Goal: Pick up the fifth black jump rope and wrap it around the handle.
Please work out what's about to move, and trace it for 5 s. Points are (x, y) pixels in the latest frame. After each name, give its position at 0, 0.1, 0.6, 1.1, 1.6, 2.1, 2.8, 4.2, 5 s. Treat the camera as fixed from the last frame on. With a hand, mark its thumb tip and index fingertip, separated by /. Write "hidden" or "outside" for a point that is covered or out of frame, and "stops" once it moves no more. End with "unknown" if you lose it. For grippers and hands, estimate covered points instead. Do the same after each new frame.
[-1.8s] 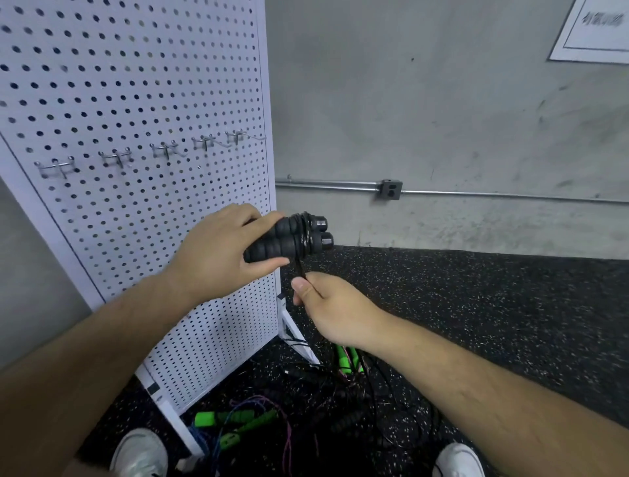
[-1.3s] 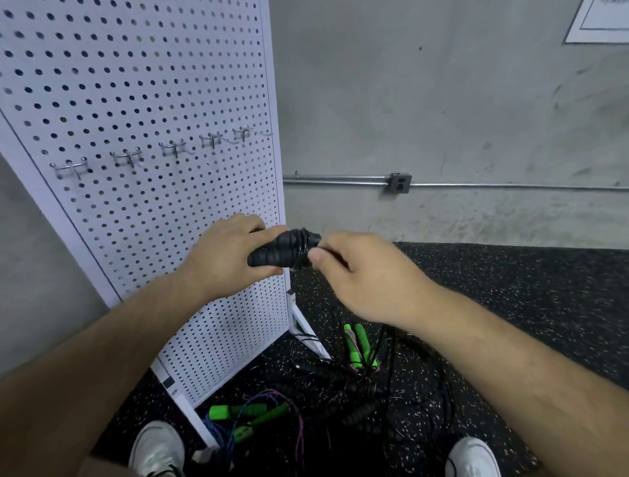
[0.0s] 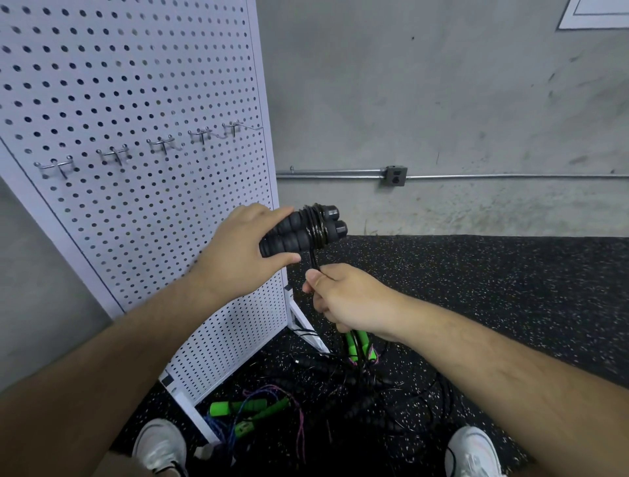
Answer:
black jump rope with foam handles: (303, 231) (303, 232) (297, 249) (334, 291) (300, 239) (292, 252) (337, 260) (325, 226) (279, 197)
left hand: (298, 258)/(291, 208) (298, 257)/(291, 208) (294, 272)/(298, 228) (321, 312)/(339, 259) (292, 267)/(289, 221) (281, 275)/(289, 238) (322, 290)/(325, 237) (328, 256)/(305, 214) (269, 196)/(274, 148)
right hand: (307, 270)/(304, 294) (306, 270)/(303, 294) (315, 242)/(329, 265) (357, 235)/(359, 245) (297, 285)/(303, 312) (311, 255)/(319, 278) (333, 280)/(339, 300) (320, 263)/(322, 280) (298, 252)/(281, 208)

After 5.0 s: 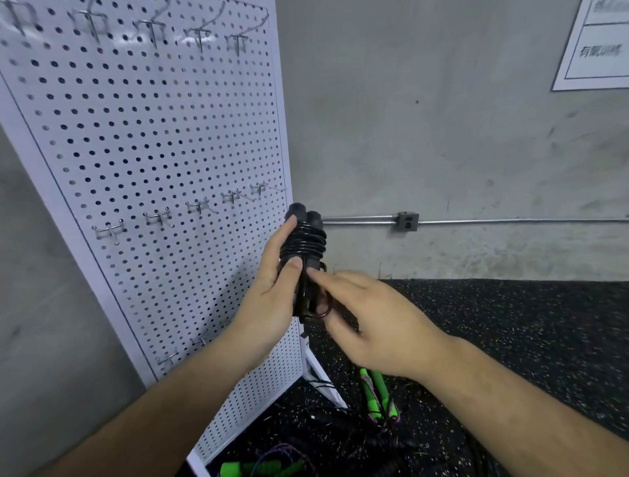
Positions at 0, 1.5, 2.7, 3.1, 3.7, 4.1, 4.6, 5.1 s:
black jump rope with foam handles: (306, 258) (323, 273) (307, 266) (309, 265) (312, 267) (314, 286) (329, 324) (310, 301)
left hand: (296, 256)/(301, 215) (320, 284)/(325, 229) (305, 297)/(307, 228) (305, 295)/(307, 223) (312, 291)/(315, 224) (319, 322)/(333, 251) (346, 346)/(353, 294) (308, 312)/(302, 259)
right hand: (323, 309)/(307, 267) (330, 293)/(344, 298) (315, 302)/(315, 274) (326, 288)/(320, 278) (324, 284)/(323, 278) (319, 287)/(315, 293) (337, 288)/(346, 281) (330, 296)/(325, 291)

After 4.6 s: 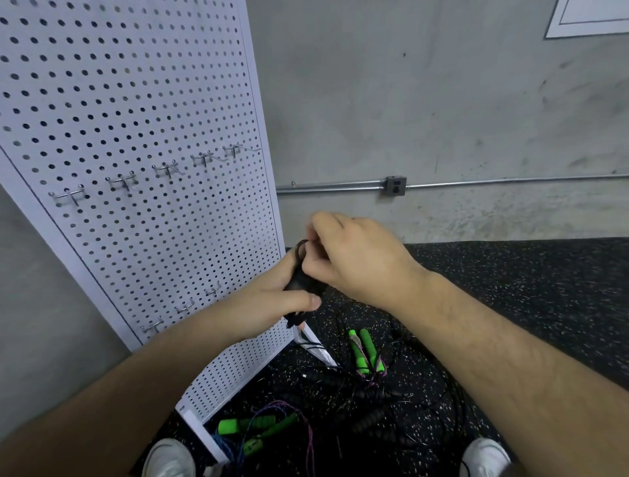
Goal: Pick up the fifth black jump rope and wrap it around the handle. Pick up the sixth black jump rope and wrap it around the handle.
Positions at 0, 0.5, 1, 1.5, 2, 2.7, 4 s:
black jump rope with foam handles: (304, 281) (286, 261) (245, 339) (254, 414) outside hidden hidden
left hand: (321, 302)/(329, 252) (285, 272)/(278, 219) (243, 357)/(230, 308) (251, 452)/(239, 391) outside outside/(321, 468) (317, 464)/(320, 450)
right hand: (309, 245)/(320, 239) (305, 255)/(301, 251) (251, 347)/(253, 297) (259, 441)/(264, 390) outside (324, 476)/(320, 462) (326, 464)/(324, 453)

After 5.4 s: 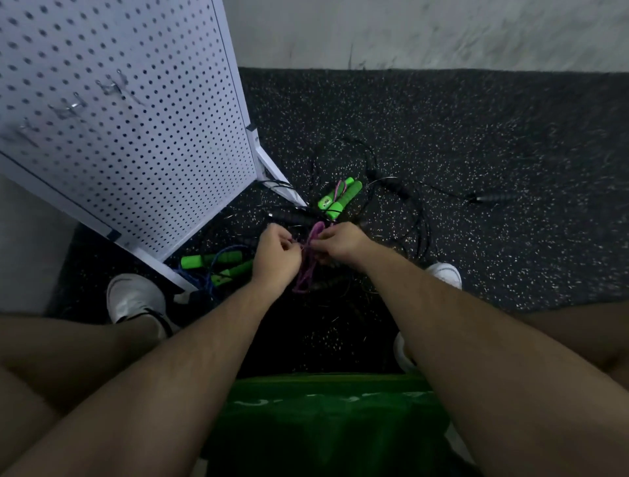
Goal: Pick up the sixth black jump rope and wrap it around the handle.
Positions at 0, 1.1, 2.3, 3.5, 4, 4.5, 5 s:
black jump rope with foam handles: (329, 261) (328, 280) (371, 150) (358, 75) (358, 109) (360, 66) (365, 74)
pink jump rope with green handles: (332, 208) (329, 219) (344, 189) stops
left hand: (291, 246)/(292, 240) (308, 280)/(305, 266) (329, 155)/(330, 164) (320, 22)/(324, 48) outside (320, 65)/(335, 26) outside
right hand: (316, 247)/(315, 252) (304, 314)/(306, 293) (354, 101)/(361, 112) outside (296, 22)/(319, 4) outside outside/(422, 4)

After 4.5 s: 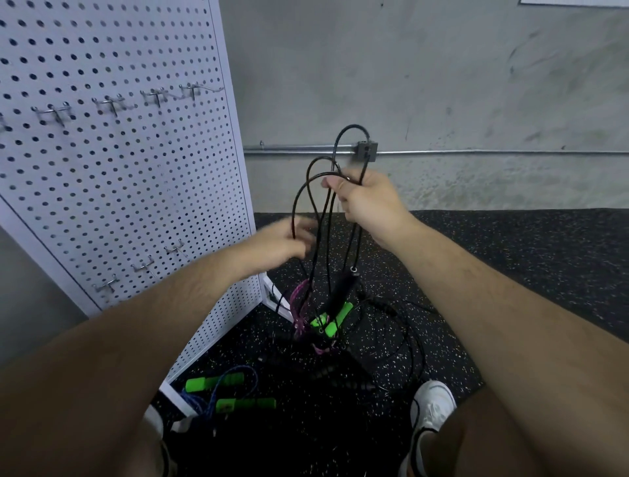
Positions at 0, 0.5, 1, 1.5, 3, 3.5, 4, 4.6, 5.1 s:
black jump rope with foam handles: (336, 241) (340, 241) (314, 247) (313, 240) (293, 212) (303, 205) (290, 205) (288, 222) (304, 230)
left hand: (310, 247)/(319, 224) (282, 196)/(292, 206) (308, 202)/(317, 215) (297, 211)/(302, 198) (283, 160)/(297, 174) (314, 218)/(321, 228) (285, 151)/(297, 158) (266, 143)/(283, 152) (236, 116)/(262, 124)
right hand: (331, 177)/(322, 184) (368, 203)/(368, 211) (308, 231)/(321, 235) (336, 166)/(335, 183) (296, 245)/(297, 248) (312, 156)/(308, 165) (298, 237)/(302, 245) (284, 211)/(292, 222) (302, 207)/(311, 215)

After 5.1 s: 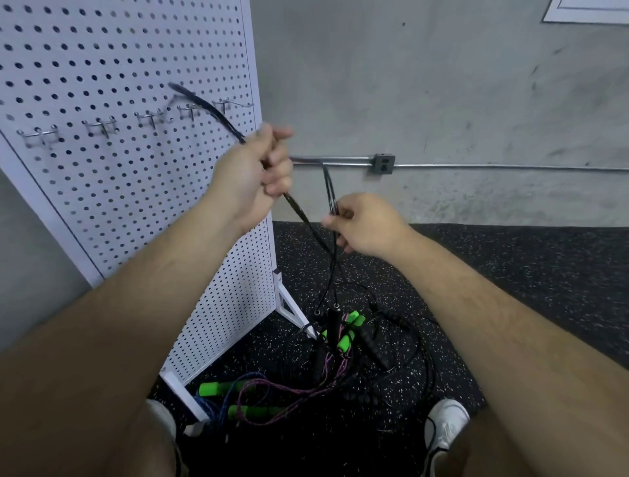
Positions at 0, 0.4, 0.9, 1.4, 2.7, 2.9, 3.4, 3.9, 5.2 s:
black jump rope with foam handles: (326, 241) (332, 239) (325, 252) (316, 252) (315, 231) (319, 235) (334, 250) (323, 257) (294, 198)
left hand: (268, 132)/(292, 139) (304, 198)/(312, 207) (327, 204)/(325, 217) (311, 185)/(316, 190) (302, 180)/(303, 194) (290, 176)/(298, 196) (268, 222)/(265, 187) (304, 258)/(316, 212) (292, 220)/(290, 155)
right hand: (325, 219)/(333, 227) (341, 187)/(346, 202) (332, 181)/(335, 188) (323, 205)/(325, 214) (288, 239)/(312, 212) (294, 247)/(306, 235) (313, 259)/(318, 247) (296, 265)/(302, 238) (244, 249)/(240, 261)

